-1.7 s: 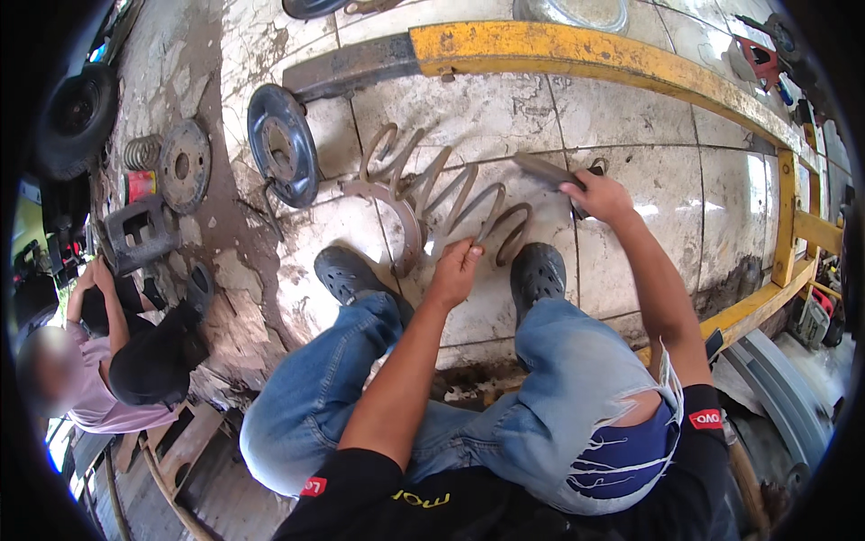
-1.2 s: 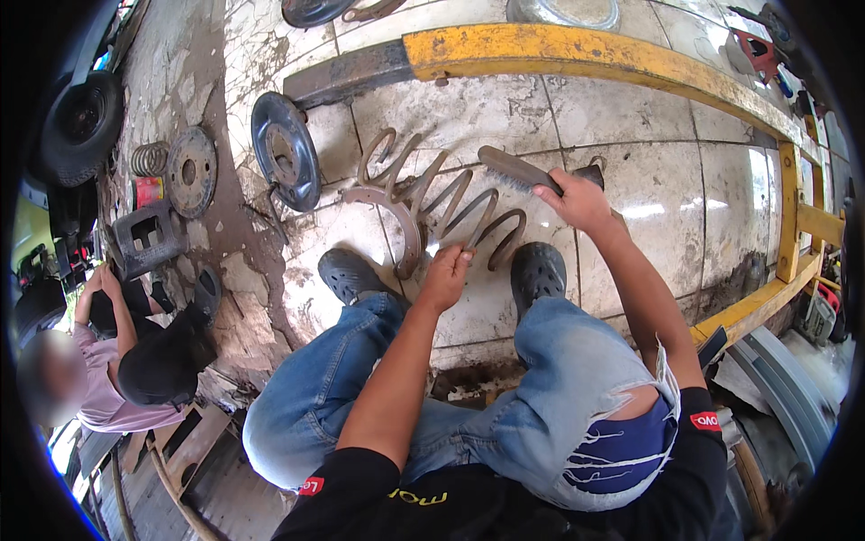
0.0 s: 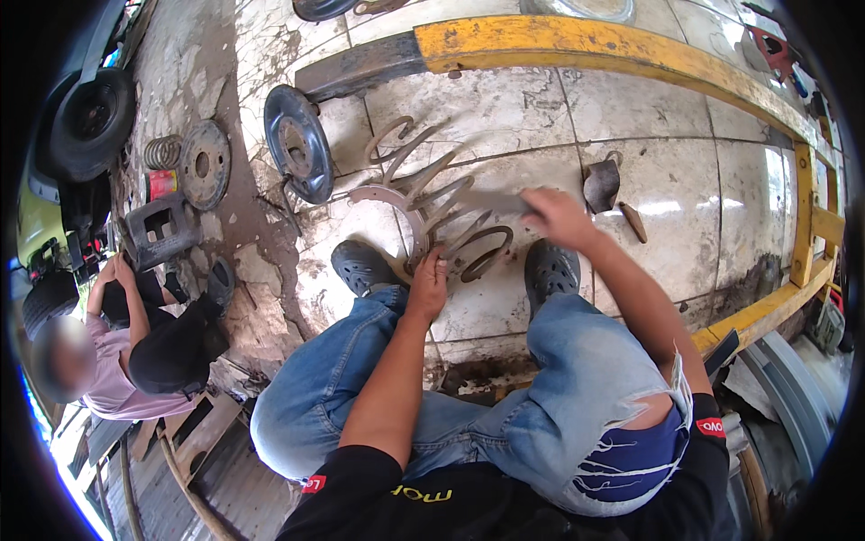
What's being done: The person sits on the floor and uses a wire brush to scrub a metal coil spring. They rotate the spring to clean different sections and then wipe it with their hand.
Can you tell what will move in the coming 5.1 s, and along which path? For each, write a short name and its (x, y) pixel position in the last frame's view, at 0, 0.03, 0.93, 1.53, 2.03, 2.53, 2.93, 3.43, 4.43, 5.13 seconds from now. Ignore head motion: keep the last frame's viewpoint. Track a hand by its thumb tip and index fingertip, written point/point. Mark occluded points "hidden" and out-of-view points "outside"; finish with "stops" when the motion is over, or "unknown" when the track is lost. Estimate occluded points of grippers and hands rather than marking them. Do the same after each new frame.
large rusty coil spring: (438, 200) (438, 200) (439, 190) (439, 199) (443, 189) (448, 194) (455, 190) (447, 186) (433, 199) (442, 195)
wire brush: (506, 204) (521, 191) (450, 227) (507, 175) (553, 181) (508, 190) (517, 188) (476, 211) (481, 177) (493, 180)
left hand: (441, 261)/(439, 250) (441, 261)/(440, 249) (450, 258)/(450, 245) (444, 262)/(441, 249) (461, 204)/(452, 195) (437, 227)/(431, 214) (455, 234)/(438, 230) (490, 254)/(456, 234) (478, 256)/(438, 243) (487, 255)/(444, 241)
right hand: (524, 224)/(522, 200) (538, 213)/(538, 189) (487, 223)/(466, 202) (529, 190)/(521, 164) (561, 203)/(568, 178) (518, 209)/(515, 179) (530, 199)/(521, 173) (500, 222)/(491, 197) (503, 199)/(493, 171) (513, 202)/(499, 174)

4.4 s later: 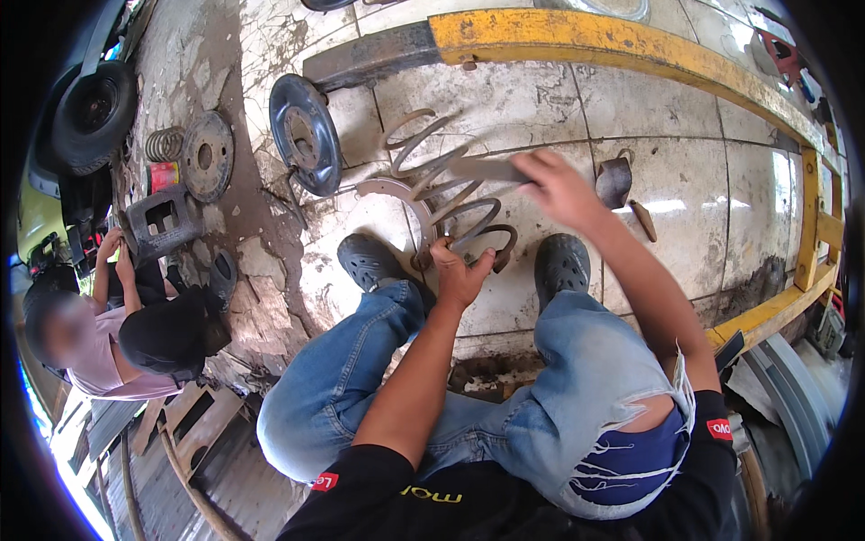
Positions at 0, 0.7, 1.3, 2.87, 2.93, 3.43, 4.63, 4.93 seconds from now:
large rusty coil spring: (446, 191) (455, 187) (475, 177) (487, 171) (490, 170) (502, 173) (515, 169) (515, 162)
wire brush: (497, 170) (510, 174) (585, 151) (506, 132) (520, 129) (474, 149) (471, 101) (629, 131)
left hand: (490, 251)/(449, 236) (499, 250)/(456, 235) (504, 248)/(463, 223) (525, 247)/(484, 223) (528, 248)/(488, 222) (529, 250)/(493, 218) (543, 246)/(510, 220) (539, 245)/(505, 218)
right hand: (520, 194)/(510, 165) (530, 197)/(516, 168) (591, 165)/(572, 142) (520, 141)/(495, 128) (555, 136)/(532, 116) (525, 153)/(495, 130) (496, 108)/(472, 86) (640, 150)/(634, 119)

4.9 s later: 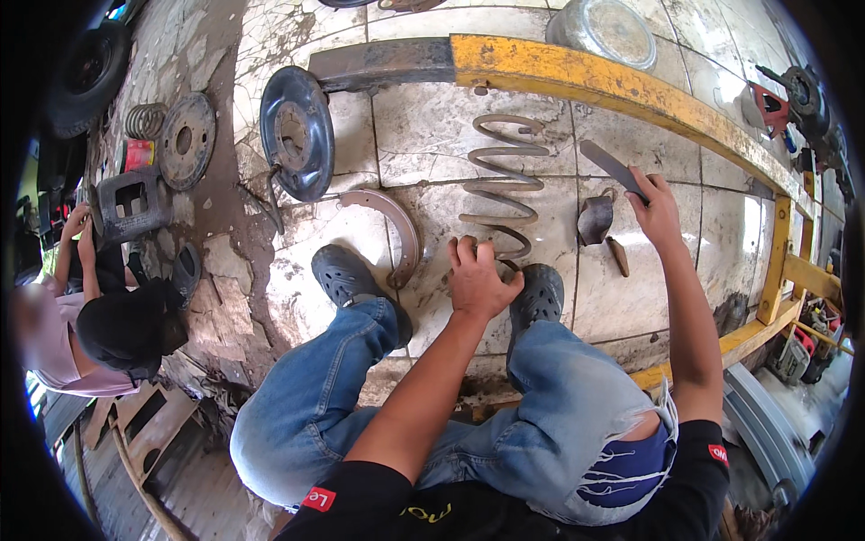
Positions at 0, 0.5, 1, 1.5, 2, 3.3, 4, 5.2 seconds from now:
large rusty coil spring: (503, 189) (491, 192) (461, 195) (446, 189) (447, 192) (438, 192) stops
wire brush: (618, 172) (582, 162) (567, 152) (483, 123) (490, 133) (544, 171) (431, 196) (494, 200)
left hand: (518, 273)/(487, 244) (501, 275)/(471, 245) (442, 263)/(415, 235) (467, 271)/(419, 230) (451, 268)/(411, 221) (446, 266)/(405, 223) (452, 266)/(411, 222) (455, 266)/(411, 224)
right hand: (625, 190)/(625, 161) (591, 180)/(594, 152) (572, 177)/(579, 149) (503, 145)/(498, 116) (510, 162)/(510, 126) (566, 185)/(552, 163) (463, 202)/(444, 179) (510, 228)/(512, 188)

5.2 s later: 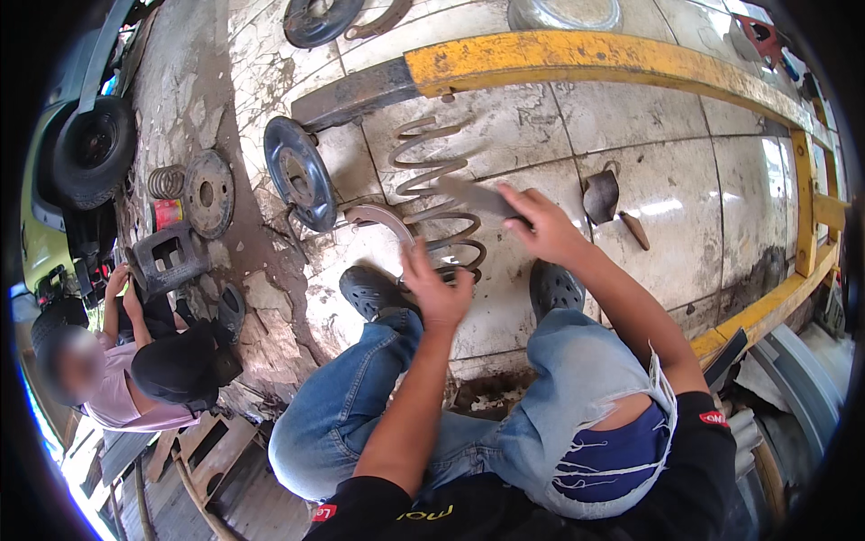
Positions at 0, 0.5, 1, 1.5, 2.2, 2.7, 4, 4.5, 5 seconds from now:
large rusty coil spring: (437, 197) (429, 202) (474, 194) (464, 200) (459, 204) stops
wire brush: (487, 202) (536, 183) (448, 207) (538, 202) (440, 184) (520, 172) (463, 137) (485, 149) (539, 187)
left hand: (466, 270)/(415, 238) (445, 280)/(428, 240) (492, 283)/(450, 239) (491, 270)/(429, 238) (483, 270)/(422, 233) (477, 271)/(418, 235) (478, 269)/(421, 235) stops
right hand: (509, 225)/(501, 186) (548, 212)/(552, 177) (487, 220)/(457, 197) (573, 219)/(555, 195) (475, 205)/(449, 174) (546, 204)/(538, 166) (491, 166)/(475, 130) (510, 176)/(497, 140) (554, 205)/(545, 179)

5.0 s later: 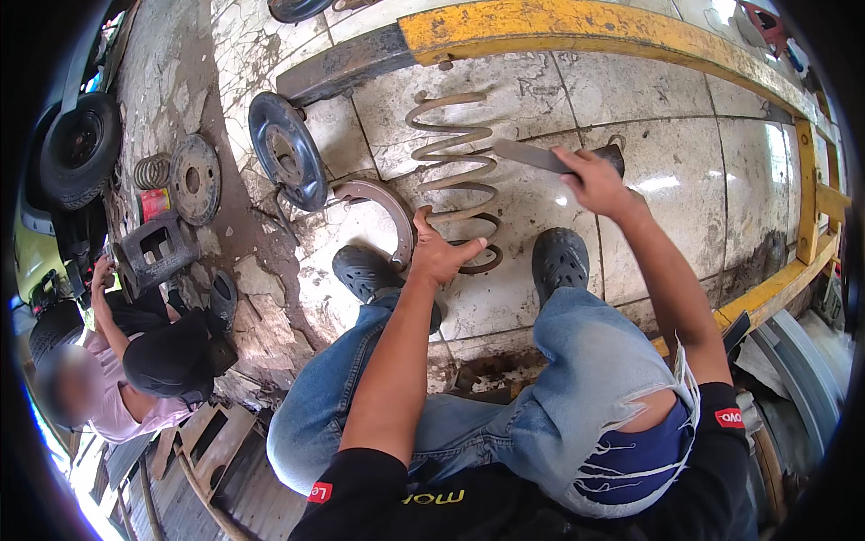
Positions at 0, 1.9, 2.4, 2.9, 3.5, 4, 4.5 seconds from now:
large rusty coil spring: (456, 180) (428, 183) (428, 180) (457, 187) stops
wire brush: (541, 158) (465, 165) (452, 126) (447, 158) (479, 148) (476, 152) (452, 112)
left hand: (482, 243)/(422, 212) (453, 242)/(388, 223) (474, 236)/(427, 204) (478, 247)/(426, 202) (466, 241)/(413, 195) stops
right hand: (557, 177)/(547, 150) (500, 181)/(491, 152) (484, 148)/(478, 114) (493, 178)/(483, 144) (512, 172)/(509, 138) (515, 176)/(509, 143) (496, 134)/(482, 102)

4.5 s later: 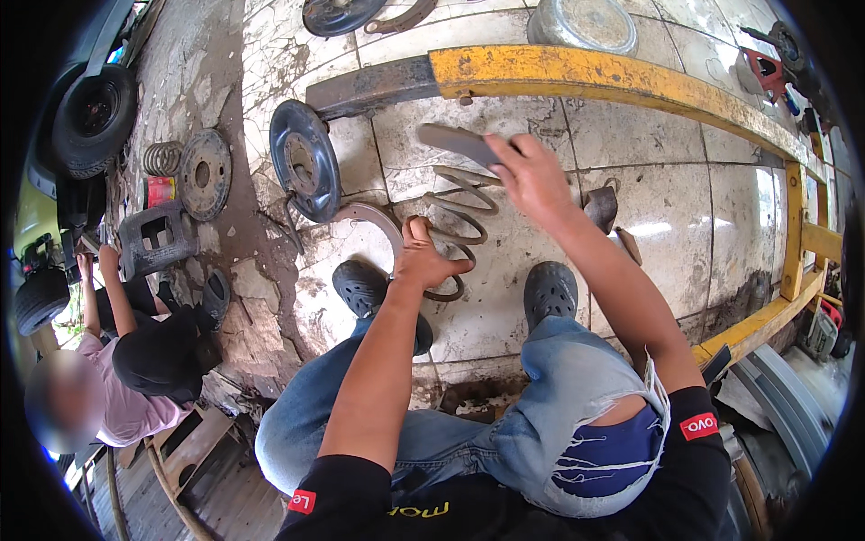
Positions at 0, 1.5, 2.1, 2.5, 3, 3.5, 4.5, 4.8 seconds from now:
large rusty coil spring: (459, 214) (461, 212) (473, 218) (449, 195) (439, 201) (462, 204) (486, 204) (402, 178)
wire brush: (468, 146) (707, 140) (641, 138) (594, 141) (555, 163) (542, 142) (614, 198) (615, 179)
left hand: (468, 265)/(420, 222) (449, 292)/(445, 282) (475, 210)/(471, 219) (424, 173)/(442, 193) (401, 191)/(425, 189) (427, 193)/(451, 193) (413, 179)/(440, 203) (413, 165)/(417, 175)
right hand: (505, 170)/(496, 140) (714, 190)/(727, 139) (669, 223)/(681, 121) (619, 220)/(634, 136) (530, 212)/(555, 179) (524, 180)/(541, 166) (593, 210)/(596, 207) (588, 200)/(598, 186)

